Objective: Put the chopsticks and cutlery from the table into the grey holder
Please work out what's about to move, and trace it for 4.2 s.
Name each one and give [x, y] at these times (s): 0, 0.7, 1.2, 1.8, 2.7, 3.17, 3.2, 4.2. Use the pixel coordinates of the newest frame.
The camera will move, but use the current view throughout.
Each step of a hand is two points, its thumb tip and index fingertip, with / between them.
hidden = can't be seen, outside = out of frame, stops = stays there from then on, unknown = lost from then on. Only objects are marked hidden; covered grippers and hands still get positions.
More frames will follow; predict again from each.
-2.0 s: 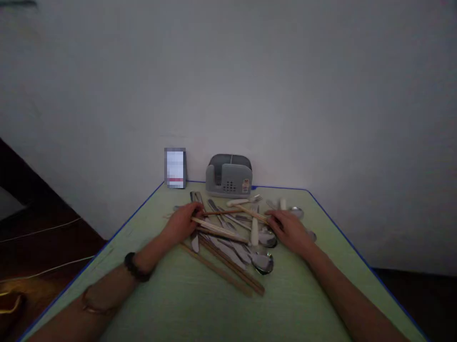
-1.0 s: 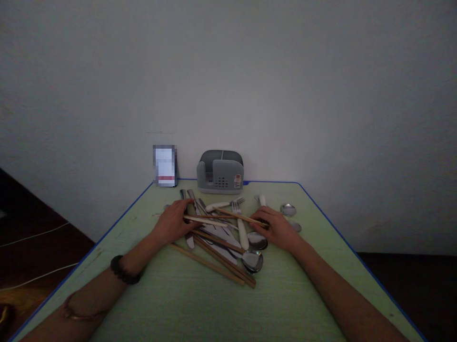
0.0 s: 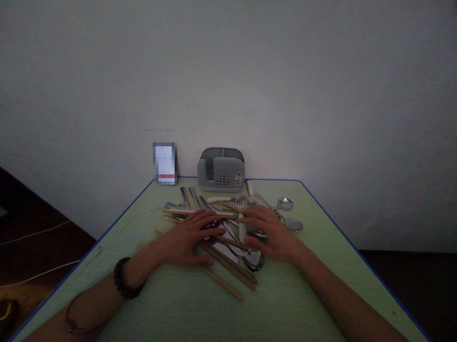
light wooden chopstick: hidden hidden hidden [284, 226] [284, 231] [247, 208] [248, 208] [240, 202]
white-handled fork: [243, 225] hidden hidden hidden [254, 212] stops
left hand: [210, 259]/[226, 230] [213, 238]/[220, 226] [213, 233]/[217, 227] [211, 235]/[219, 221] [210, 231]/[215, 218] [204, 216]/[205, 214] [204, 216]/[204, 214] [198, 207]/[199, 205]
right hand: [244, 238]/[237, 221] [249, 223]/[245, 221] [249, 223]/[245, 222] [239, 245]/[230, 243] [254, 217]/[251, 219] [269, 202]/[265, 204] [269, 202]/[265, 203] [281, 194]/[277, 198]

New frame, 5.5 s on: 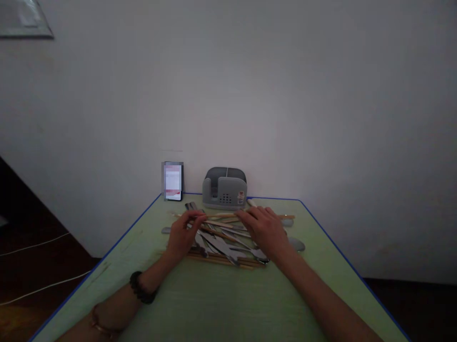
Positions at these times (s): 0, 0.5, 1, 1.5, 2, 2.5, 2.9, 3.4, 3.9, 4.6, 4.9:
light wooden chopstick: [227, 217] [227, 164] [239, 164] [262, 155] [259, 159] [235, 165] [235, 165] [235, 166] [235, 167] [227, 168] [227, 168]
left hand: [205, 215]/[203, 215] [217, 165]/[214, 169] [219, 162]/[220, 161] [220, 161]/[222, 160] [217, 190]/[216, 180] [216, 190]/[219, 182] [221, 181]/[218, 170] [229, 178]/[235, 167] [232, 181]/[241, 162] [227, 182]/[235, 174] [226, 185]/[233, 174]
right hand: [243, 217]/[236, 213] [249, 174]/[245, 177] [247, 171]/[245, 170] [261, 162]/[260, 160] [253, 165]/[251, 162] [247, 178]/[243, 168] [244, 184]/[239, 174] [241, 186]/[234, 175] [240, 189]/[233, 175] [243, 190]/[231, 174] [243, 189]/[238, 171]

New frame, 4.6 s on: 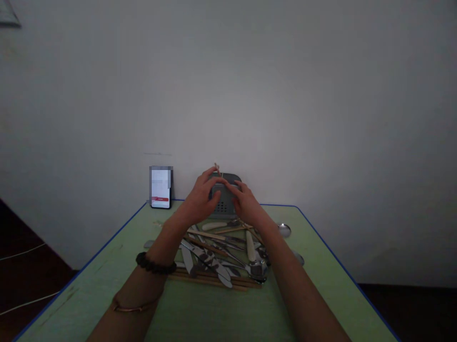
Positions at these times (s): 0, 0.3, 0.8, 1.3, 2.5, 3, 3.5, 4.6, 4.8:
brown wooden chopstick: hidden hidden hidden hidden hidden hidden hidden [228, 263] [234, 241]
left hand: [218, 192]/[227, 182] [217, 194]/[225, 182] [217, 203]/[222, 196] [221, 289]/[224, 263] [219, 274]/[222, 270] [221, 276]/[222, 270] [219, 270]/[215, 267] [218, 266]/[220, 259] [213, 252]/[219, 240]
right hand: [236, 199]/[224, 181] [236, 197]/[231, 178] [247, 203]/[243, 197] [242, 257]/[240, 249] [247, 268]/[244, 267] [251, 254]/[246, 252] [245, 274]/[242, 267] [236, 276]/[239, 279] [245, 248]/[249, 254]

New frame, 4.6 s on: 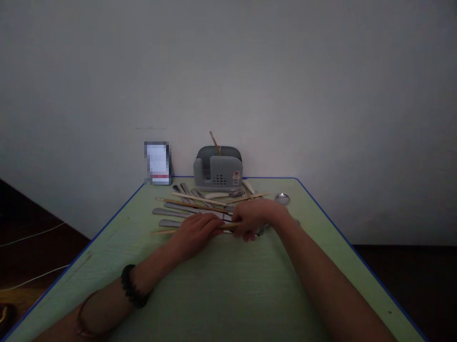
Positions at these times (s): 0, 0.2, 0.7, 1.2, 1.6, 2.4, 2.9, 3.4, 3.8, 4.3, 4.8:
brown wooden chopstick: [228, 226] [234, 208] [241, 196] [239, 197] [228, 204] [234, 171] [280, 134] [263, 123] [225, 141] stops
left hand: [220, 229]/[221, 224] [214, 218]/[219, 208] [213, 216]/[211, 199] [206, 207]/[209, 205] [208, 211]/[211, 213] [210, 216]/[215, 211] [203, 182]/[189, 163] [212, 179]/[197, 162] [212, 178]/[199, 162] [211, 179]/[200, 162] [199, 176]/[200, 166]
right hand: [236, 236]/[239, 239] [245, 212]/[249, 218] [261, 195]/[259, 198] [266, 189]/[267, 194] [243, 201]/[238, 203] [218, 185]/[222, 187] [283, 124]/[275, 136] [255, 126]/[253, 133] [229, 149]/[222, 153] [228, 154]/[224, 146] [237, 172]/[239, 159]

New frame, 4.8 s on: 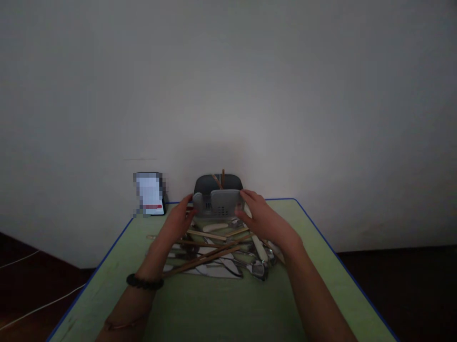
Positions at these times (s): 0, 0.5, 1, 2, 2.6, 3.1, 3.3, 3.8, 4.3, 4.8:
dark brown wooden chopstick: [204, 260] [204, 260] [204, 260] [204, 260] [207, 271] [225, 262] [233, 262] [228, 250] [230, 250] [231, 255]
tan wooden chopstick: [291, 265] [291, 265] [291, 265] [291, 265] [291, 265] [291, 265] [291, 265] [291, 265] [291, 265] [301, 267]
white-handled fork: [259, 247] [259, 247] [259, 247] [269, 276] stops
left hand: [196, 208]/[196, 195] [202, 207]/[196, 190] [195, 222]/[192, 215] [204, 250]/[201, 232] [211, 278]/[207, 268] [211, 260]/[209, 258] [214, 247]/[211, 248] [198, 243]/[199, 246] [195, 245]/[197, 246] [194, 248]/[197, 247]
right hand: [238, 210]/[238, 191] [243, 226]/[245, 209] [251, 240]/[247, 226] [245, 254]/[241, 238] [238, 266]/[235, 257] [251, 245]/[245, 251] [252, 241]/[247, 246] [247, 238]/[239, 238] [271, 239]/[264, 230] [286, 249]/[285, 250]

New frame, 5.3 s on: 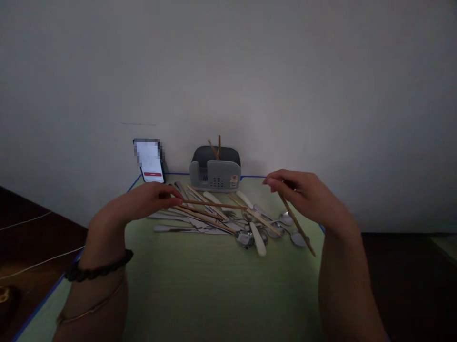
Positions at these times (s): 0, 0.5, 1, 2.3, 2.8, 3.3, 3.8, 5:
light wooden chopstick: [214, 150] [214, 150] [214, 150] [214, 150] [214, 150] hidden hidden [209, 139]
dark brown wooden chopstick: [211, 204] [193, 197] [189, 194] [213, 186] [226, 182] [280, 117] [235, 127] [216, 139]
tan wooden chopstick: [293, 219] [260, 191] [256, 196] hidden [250, 197] stops
left hand: [183, 201]/[183, 203] [175, 195]/[176, 194] [171, 183]/[166, 184] [197, 184]/[201, 180] [208, 183]/[210, 180] [215, 149]/[209, 136] [221, 149]/[222, 149] [217, 147]/[216, 148]
right hand: [270, 179]/[265, 186] [243, 187]/[232, 184] [223, 198]/[219, 194] [227, 192]/[225, 199] [240, 184]/[234, 186] [273, 127]/[273, 123] [232, 136]/[230, 133] [221, 152]/[218, 151]

